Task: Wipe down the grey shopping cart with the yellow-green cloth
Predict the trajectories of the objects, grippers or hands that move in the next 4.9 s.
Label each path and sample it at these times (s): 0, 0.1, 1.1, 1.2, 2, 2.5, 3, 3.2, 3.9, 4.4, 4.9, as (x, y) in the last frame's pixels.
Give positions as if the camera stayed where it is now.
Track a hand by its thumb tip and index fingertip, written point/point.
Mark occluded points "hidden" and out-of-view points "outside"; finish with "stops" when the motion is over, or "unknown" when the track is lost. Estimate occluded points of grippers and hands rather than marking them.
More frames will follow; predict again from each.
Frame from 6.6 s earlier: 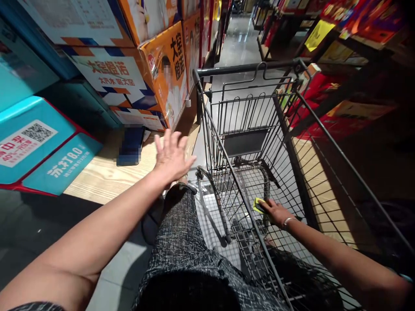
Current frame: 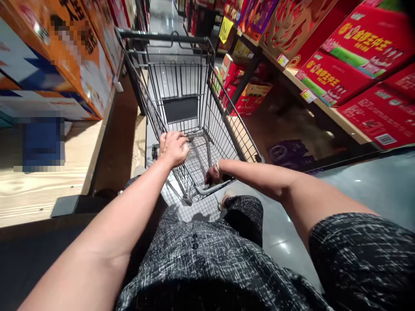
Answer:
grey wire shopping cart: (189, 125) (192, 125) (218, 131) (217, 130) (240, 133) (245, 130) (249, 137) (254, 140) (259, 144) (238, 146) (238, 146)
yellow-green cloth: hidden (209, 182) (227, 165) (235, 162) (231, 108) (242, 113) (239, 122) (238, 128) (221, 136) (194, 171) (196, 194)
left hand: (186, 145)/(190, 142) (187, 145)/(191, 143) (198, 134)/(190, 132) (204, 136)/(194, 132) (160, 110)/(158, 91) (183, 130)/(183, 111) (190, 141)/(189, 133) (193, 150)/(194, 146) (163, 155)/(164, 139) (209, 188)/(198, 161) (191, 191)/(195, 184)

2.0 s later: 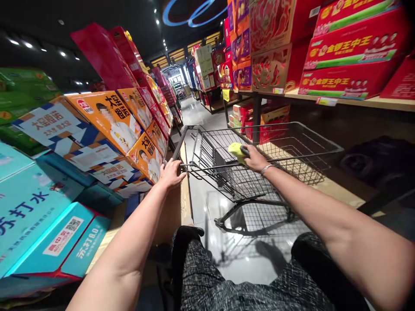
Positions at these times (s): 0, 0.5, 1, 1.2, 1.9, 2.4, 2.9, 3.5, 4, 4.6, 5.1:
grey wire shopping cart: (253, 168) (255, 165) (257, 172) (260, 174) (257, 180) (237, 187) stops
yellow-green cloth: (237, 151) (250, 151) (247, 160) (247, 166) (228, 179) (208, 214) (224, 239) (223, 239) (221, 249) (219, 249) (207, 239)
left hand: (185, 172)/(183, 162) (200, 182)/(197, 170) (203, 190)/(202, 184) (204, 197)/(206, 193) (184, 205)/(183, 194) (219, 227)/(213, 205) (217, 235)/(222, 228) (222, 235)/(212, 229) (210, 236)/(222, 231) (207, 239)/(218, 231) (211, 234)/(209, 229)
right hand: (246, 158)/(241, 147) (257, 157)/(252, 146) (255, 166)/(247, 150) (256, 174)/(250, 152) (236, 185)/(232, 176) (219, 226)/(219, 216) (232, 218)/(230, 213) (213, 231)/(217, 219) (230, 225)/(225, 222) (224, 235)/(227, 228) (222, 251)/(210, 248)

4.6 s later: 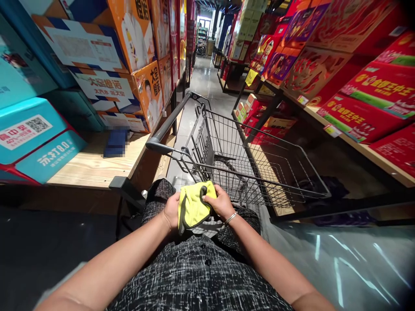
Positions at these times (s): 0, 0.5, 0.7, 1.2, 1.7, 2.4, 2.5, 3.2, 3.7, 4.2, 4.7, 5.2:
yellow-green cloth: (196, 204) (189, 193) (194, 196) (190, 199) (186, 195) (160, 178) (156, 172) (203, 169) (181, 156) (186, 153) (221, 174) (217, 185)
left hand: (191, 193)/(203, 191) (196, 191)/(193, 187) (195, 194)/(195, 189) (201, 188)/(201, 188) (192, 191)/(193, 179) (167, 180)/(169, 165) (156, 174)/(159, 158) (148, 130)/(171, 145) (147, 129)/(171, 145) (178, 139)/(177, 146) (188, 150)/(189, 145) (200, 149)/(196, 151)
right hand: (204, 196)/(207, 192) (199, 206)/(190, 201) (200, 197)/(202, 183) (198, 197)/(191, 186) (191, 198)/(187, 188) (171, 187)/(161, 164) (171, 177)/(157, 160) (201, 176)/(191, 176) (181, 167)/(166, 162) (188, 163)/(174, 157) (217, 179)/(209, 176) (212, 191)/(206, 190)

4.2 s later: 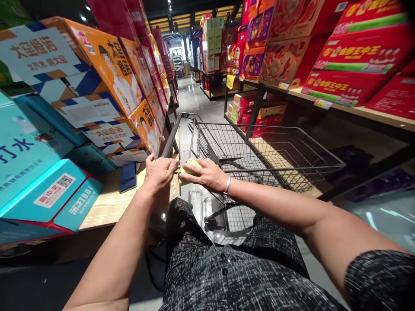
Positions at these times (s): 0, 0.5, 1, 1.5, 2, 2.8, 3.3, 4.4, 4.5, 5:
grey wire shopping cart: (246, 160) (250, 160) (248, 158) (248, 157) (244, 154) (238, 152) (234, 152) stops
yellow-green cloth: (190, 169) (228, 178) (229, 190) (222, 176) (223, 166) (232, 169) hidden (237, 177) (240, 186) (244, 165)
left hand: (179, 160)/(180, 165) (191, 167)/(190, 161) (201, 162)/(198, 165) (196, 160)/(190, 165) (195, 158)/(190, 163) (210, 166)/(212, 167) (206, 174)/(211, 160) (209, 173)/(212, 164) (209, 173)/(211, 165) (231, 173)/(236, 159)
right hand: (194, 178)/(181, 176) (226, 185)/(217, 184) (226, 197)/(221, 198) (221, 181)/(213, 180) (226, 170)/(215, 165) (235, 175)/(225, 167) unknown

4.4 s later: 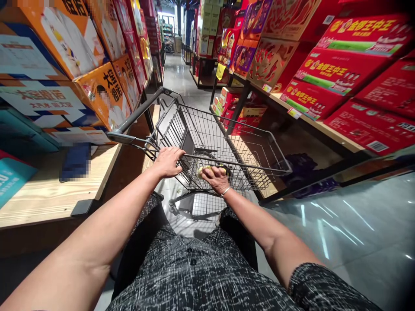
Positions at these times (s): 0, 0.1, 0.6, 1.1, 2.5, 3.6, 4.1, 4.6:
grey wire shopping cart: (211, 145) (211, 146) (209, 144) (203, 142) (201, 137) (204, 129) stops
yellow-green cloth: (209, 172) (211, 180) (218, 161) (240, 164) (229, 177) (223, 146) (243, 157) (225, 185)
left hand: (180, 166)/(185, 156) (180, 166)/(184, 157) (203, 168)/(211, 154) (196, 159)/(197, 149) (209, 159)/(216, 146) (206, 146)/(212, 143) (207, 142)/(209, 140) (202, 145)/(205, 143)
right hand: (209, 178)/(200, 172) (210, 185)/(203, 182) (222, 167)/(214, 159) (245, 172)/(242, 156) (228, 180)/(221, 176) (231, 152)/(225, 139) (250, 163)/(245, 152) (223, 188)/(219, 186)

